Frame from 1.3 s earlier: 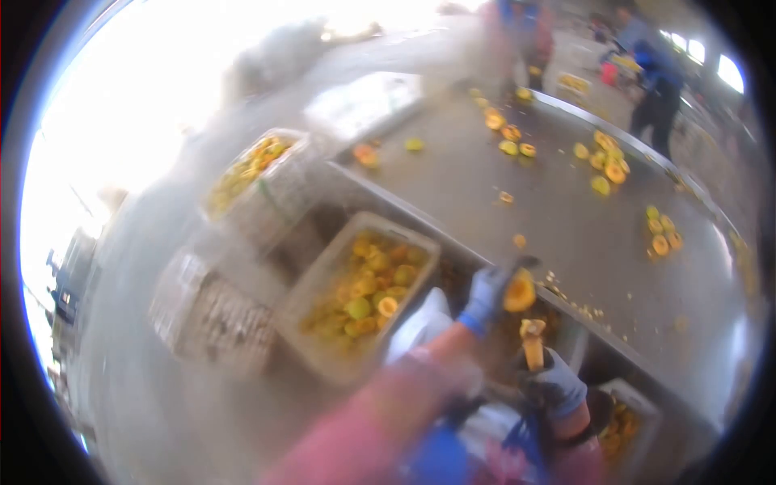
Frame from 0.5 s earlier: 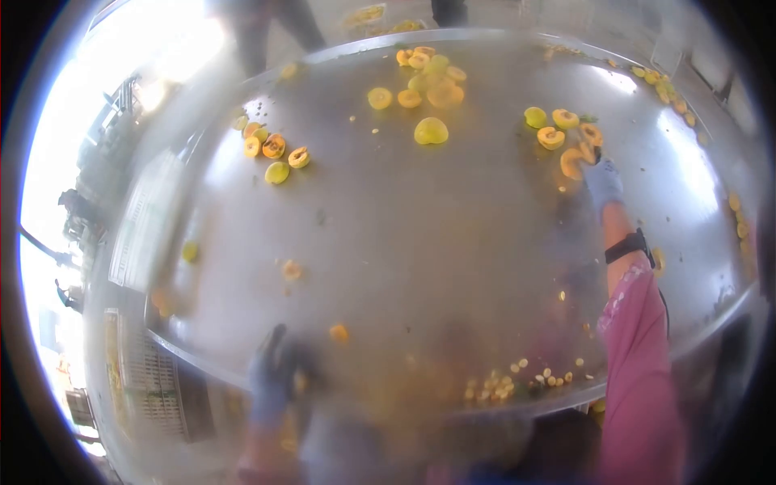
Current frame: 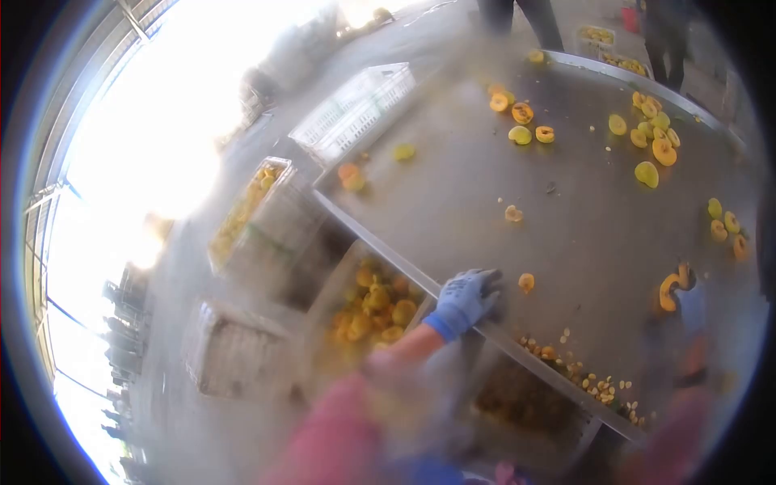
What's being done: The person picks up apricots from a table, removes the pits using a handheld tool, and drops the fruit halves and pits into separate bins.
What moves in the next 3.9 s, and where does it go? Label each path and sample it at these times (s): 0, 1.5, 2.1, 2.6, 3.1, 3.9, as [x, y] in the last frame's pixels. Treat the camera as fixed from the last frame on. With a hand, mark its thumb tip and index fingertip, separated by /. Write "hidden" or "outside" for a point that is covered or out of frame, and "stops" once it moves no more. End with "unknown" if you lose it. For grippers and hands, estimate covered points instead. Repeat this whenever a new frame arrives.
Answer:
wooden-handled pitting tool: [684, 275] [442, 419] [384, 411] [356, 448] [380, 458] [523, 437]
orange apricot half: [669, 292] [309, 325] [335, 410] hidden hidden [382, 361]
left hand: [494, 295]/[501, 274] [295, 329]/[307, 292] [314, 391]/[328, 365] [356, 398]/[370, 376] [372, 423]/[380, 401] [365, 340]/[374, 328]
right hand: [675, 290]/[680, 273] [426, 435]/[446, 414] [398, 435]/[399, 415] [345, 465]/[350, 453] [372, 479]/[375, 459] [521, 455]/[539, 439]

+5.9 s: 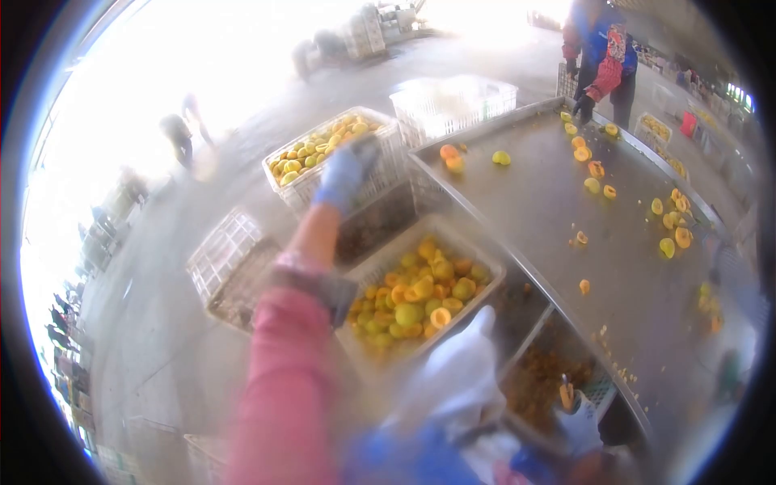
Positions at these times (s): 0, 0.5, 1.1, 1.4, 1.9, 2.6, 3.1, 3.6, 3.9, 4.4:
wooden-handled pitting tool: [566, 394] [565, 399] [567, 384] [606, 328] [659, 261] [628, 293] [586, 370] [559, 371] [543, 346] [540, 348]
large yellow-green apricot half: [667, 247] [667, 247] [667, 247] [667, 247] [649, 261] [622, 294] [548, 380] [525, 327] [539, 343] [538, 337]
left hand: [375, 151]/[378, 128] [397, 231]/[388, 220] [426, 165]/[422, 162] [519, 224]/[523, 219] [544, 263]/[547, 253] [566, 305]/[572, 289] [556, 372]/[565, 358] [506, 296]/[529, 289] [529, 315]/[543, 299] [524, 313]/[529, 303]
right hand: [553, 410]/[562, 400] [552, 417]/[566, 401] [557, 393]/[569, 380] [599, 332]/[608, 318] [656, 271]/[661, 263] [618, 302]/[626, 296] [575, 378]/[573, 372] [549, 389]/[569, 359] [543, 368]/[558, 337] [541, 369]/[552, 342]

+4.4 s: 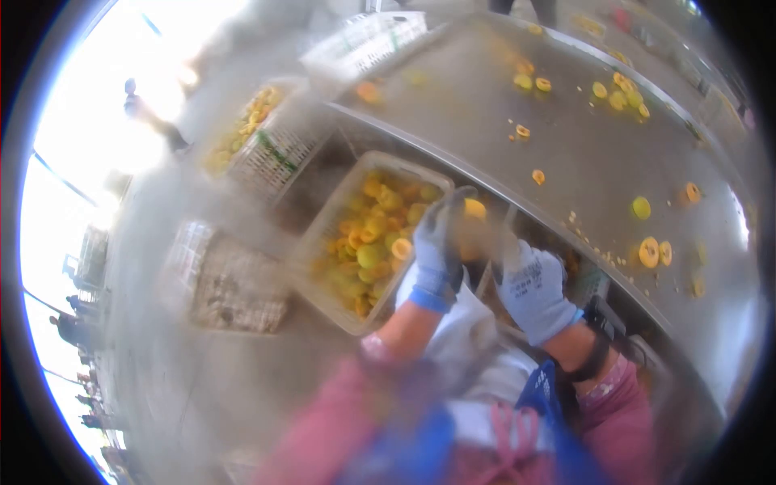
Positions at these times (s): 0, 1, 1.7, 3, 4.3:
wooden-handled pitting tool: [495, 242] [560, 279] [643, 250] [493, 250] [582, 271]
large yellow-green apricot half: [472, 223] [447, 211] hidden hidden hidden
orange apricot half: [649, 252] [649, 252] [627, 268] [469, 238] [544, 256]
left hand: [458, 206]/[464, 196] [436, 209]/[431, 207] [490, 237]/[491, 219] [470, 214]/[470, 196] [571, 217]/[574, 215]
right hand: [504, 266]/[506, 234] [561, 298]/[563, 285] [634, 257]/[637, 252] [505, 265]/[505, 240] [577, 294]/[562, 285]

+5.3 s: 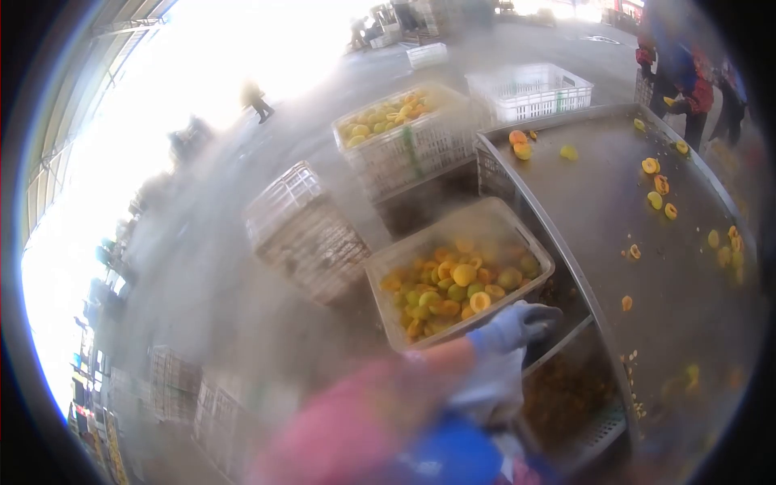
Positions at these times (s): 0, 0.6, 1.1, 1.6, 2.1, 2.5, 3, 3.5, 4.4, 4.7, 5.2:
wooden-handled pitting tool: hidden [599, 369] [560, 408] [579, 392] [563, 376] [569, 369] [557, 371] [548, 395] [545, 388] [543, 389] [540, 392]
yellow-orange apricot half: hidden [583, 361] [547, 321] [544, 318] [544, 337] [541, 341] [544, 340] [560, 360] [551, 358] [548, 360] [543, 363]
left hand: [543, 328]/[554, 313] [573, 357]/[584, 340] [515, 318]/[540, 323] [556, 317]/[578, 314] [566, 339]/[578, 341] [566, 332]/[581, 334] [577, 362]/[579, 344] [563, 360]/[564, 355] [551, 367]/[562, 355] [551, 361]/[558, 355] [549, 368]/[556, 358]
right hand: [669, 394]/[675, 388] [574, 382]/[580, 368] [534, 418]/[550, 410] [564, 403]/[587, 390] [562, 397]/[580, 381] [552, 392]/[571, 377] [554, 395]/[562, 388] [529, 403]/[553, 394] [525, 399]/[540, 390] [522, 400]/[541, 395] [511, 399]/[527, 391]

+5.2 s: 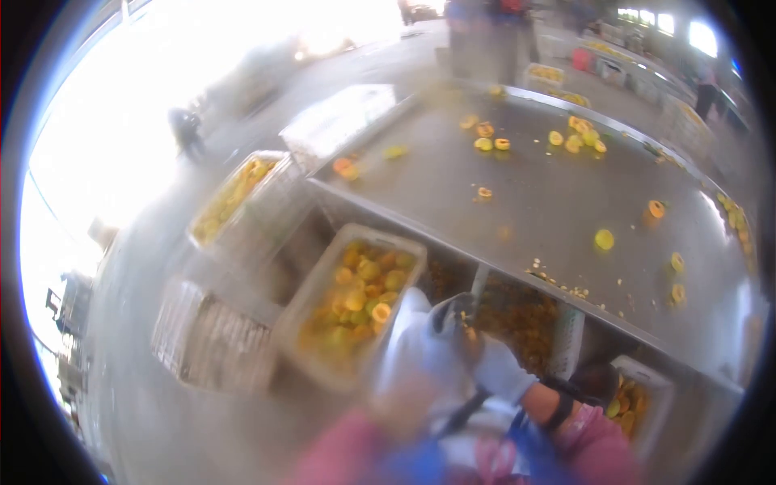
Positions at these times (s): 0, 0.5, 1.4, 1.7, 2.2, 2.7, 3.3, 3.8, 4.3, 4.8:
wooden-handled pitting tool: [472, 338] [474, 329] [470, 342] [475, 336] [475, 325] [482, 322] [485, 321] [499, 327] [528, 308] [623, 301]
yellow-orange apricot half: [464, 321] [472, 319] [469, 326] [471, 324] [471, 309] hidden hidden [506, 309] [448, 275] hidden
left hand: [455, 314]/[456, 304] [468, 304]/[481, 298] [470, 315]/[476, 307] [470, 308]/[472, 303] [470, 303]/[473, 293] [473, 291]/[475, 282] [491, 289]/[497, 285] [509, 289]/[514, 289] [446, 253]/[449, 249] [593, 235]/[595, 217]
right hand: [452, 359]/[461, 345] [474, 353]/[482, 340] [473, 362]/[473, 348] [474, 362]/[475, 350] [475, 351]/[476, 339] [472, 342]/[479, 327] [476, 347]/[472, 338] [493, 350]/[486, 346] [514, 333]/[508, 327] [618, 310]/[624, 303]

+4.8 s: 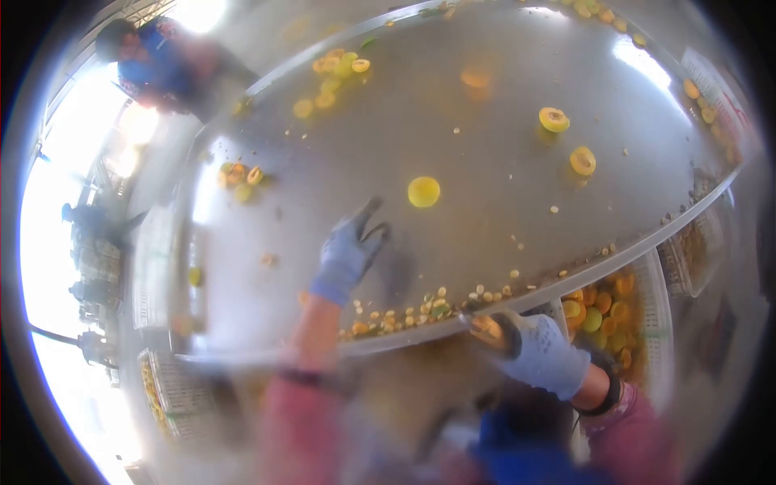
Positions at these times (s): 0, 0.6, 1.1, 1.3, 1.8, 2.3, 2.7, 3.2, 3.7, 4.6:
wooden-handled pitting tool: [484, 327] [460, 353] [360, 424] [360, 405] [357, 424] [385, 437] [364, 476] [348, 476] [349, 459] [597, 139]
yellow-green apricot half: [423, 192] [344, 308] [314, 438] [341, 423] [326, 440] [366, 431] [350, 444] [340, 438] [329, 454] hidden
left hand: [386, 232]/[374, 199] [322, 301]/[346, 269] [282, 452]/[292, 403] [298, 418]/[327, 394] [289, 436]/[308, 417] [342, 428]/[342, 413] [326, 452]/[329, 427] [304, 435]/[317, 419] [310, 453]/[321, 440] [241, 377]/[233, 368]
right hand: [478, 355]/[490, 324] [454, 373]/[464, 341] [362, 442]/[354, 420] [380, 426]/[369, 408] [384, 436]/[370, 420] [405, 451]/[403, 432] outside outside [359, 479]/[363, 473] [591, 149]/[602, 139]

